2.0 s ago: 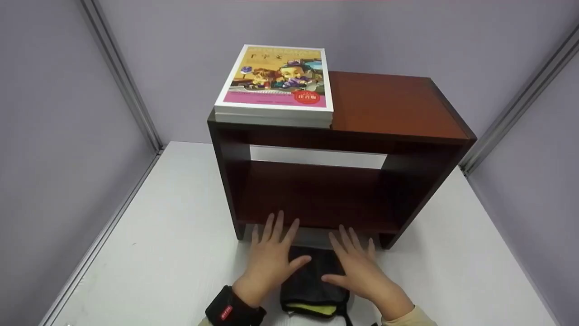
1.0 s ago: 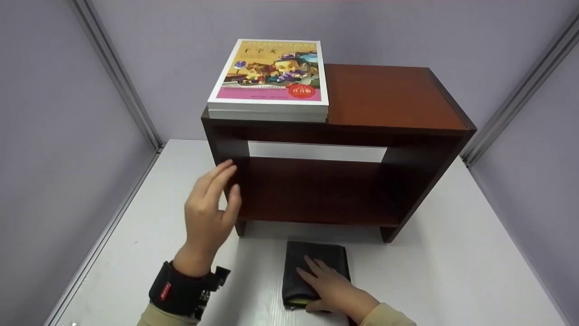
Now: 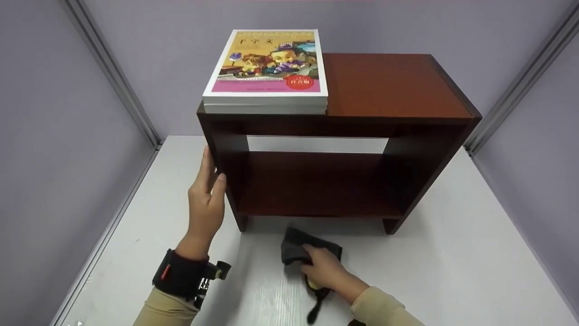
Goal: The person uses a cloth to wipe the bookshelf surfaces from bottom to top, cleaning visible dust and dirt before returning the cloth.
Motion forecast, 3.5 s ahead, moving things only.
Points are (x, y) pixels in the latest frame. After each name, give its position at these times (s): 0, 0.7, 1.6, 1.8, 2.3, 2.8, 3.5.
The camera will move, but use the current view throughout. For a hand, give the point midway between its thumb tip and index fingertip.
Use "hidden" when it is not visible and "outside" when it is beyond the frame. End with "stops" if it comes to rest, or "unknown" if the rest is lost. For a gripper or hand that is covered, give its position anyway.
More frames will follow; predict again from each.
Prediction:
dark grey and yellow cloth: (309, 255) (253, 244) (252, 232) (252, 237) (254, 242) (252, 237) (252, 229)
right hand: (297, 258) (247, 228) (250, 214) (248, 220) (244, 230) (247, 226) (251, 218)

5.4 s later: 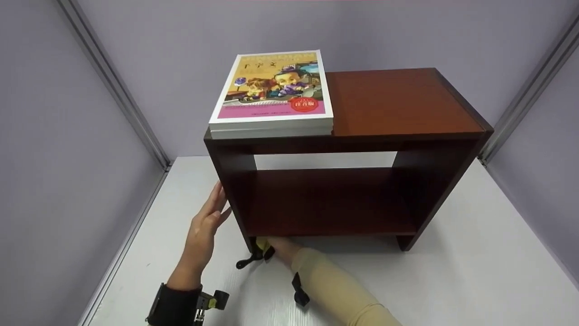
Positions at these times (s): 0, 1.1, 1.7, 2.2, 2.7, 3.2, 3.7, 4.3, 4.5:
dark grey and yellow cloth: (261, 247) (258, 262) (261, 257) (261, 253) (261, 250) (261, 260) (260, 259) (261, 251) (262, 248)
right hand: (260, 235) (255, 247) (256, 242) unknown

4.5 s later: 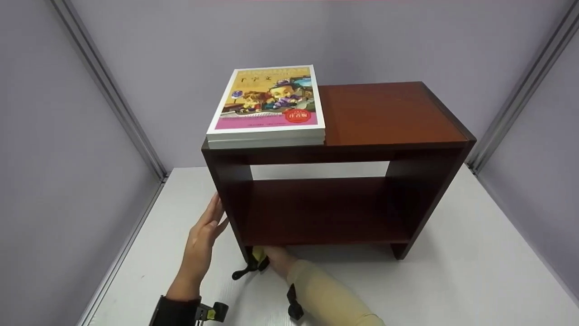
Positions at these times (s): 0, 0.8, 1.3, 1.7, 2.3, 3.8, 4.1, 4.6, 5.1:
dark grey and yellow cloth: (258, 257) (258, 266) (257, 268) (257, 260) (257, 265) (347, 270) (370, 271) (384, 265) (388, 264)
left hand: (214, 206) (215, 205) (215, 206) (215, 207) (218, 213) (327, 255) (354, 253) (376, 246) unknown
right hand: (254, 244) (257, 248) (256, 251) (252, 244) (255, 245) (416, 220) (423, 211) (414, 225) (387, 243)

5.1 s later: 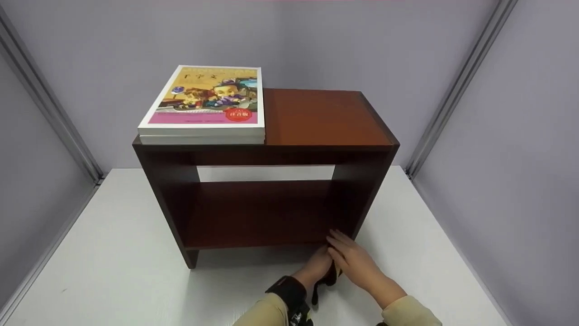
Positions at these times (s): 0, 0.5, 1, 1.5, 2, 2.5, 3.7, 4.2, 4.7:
right hand: (328, 242) (354, 221) (351, 222) (352, 226) stops

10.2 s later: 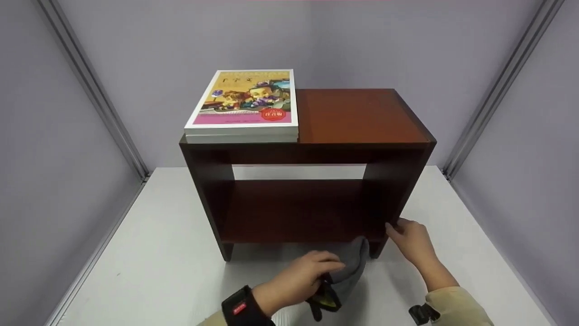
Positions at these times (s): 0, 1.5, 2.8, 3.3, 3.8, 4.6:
dark grey and yellow cloth: (342, 274) (252, 222) (257, 188) (257, 200) (256, 218) (258, 196)
left hand: (332, 269) (263, 228) (269, 187) (271, 204) (271, 222) (273, 200)

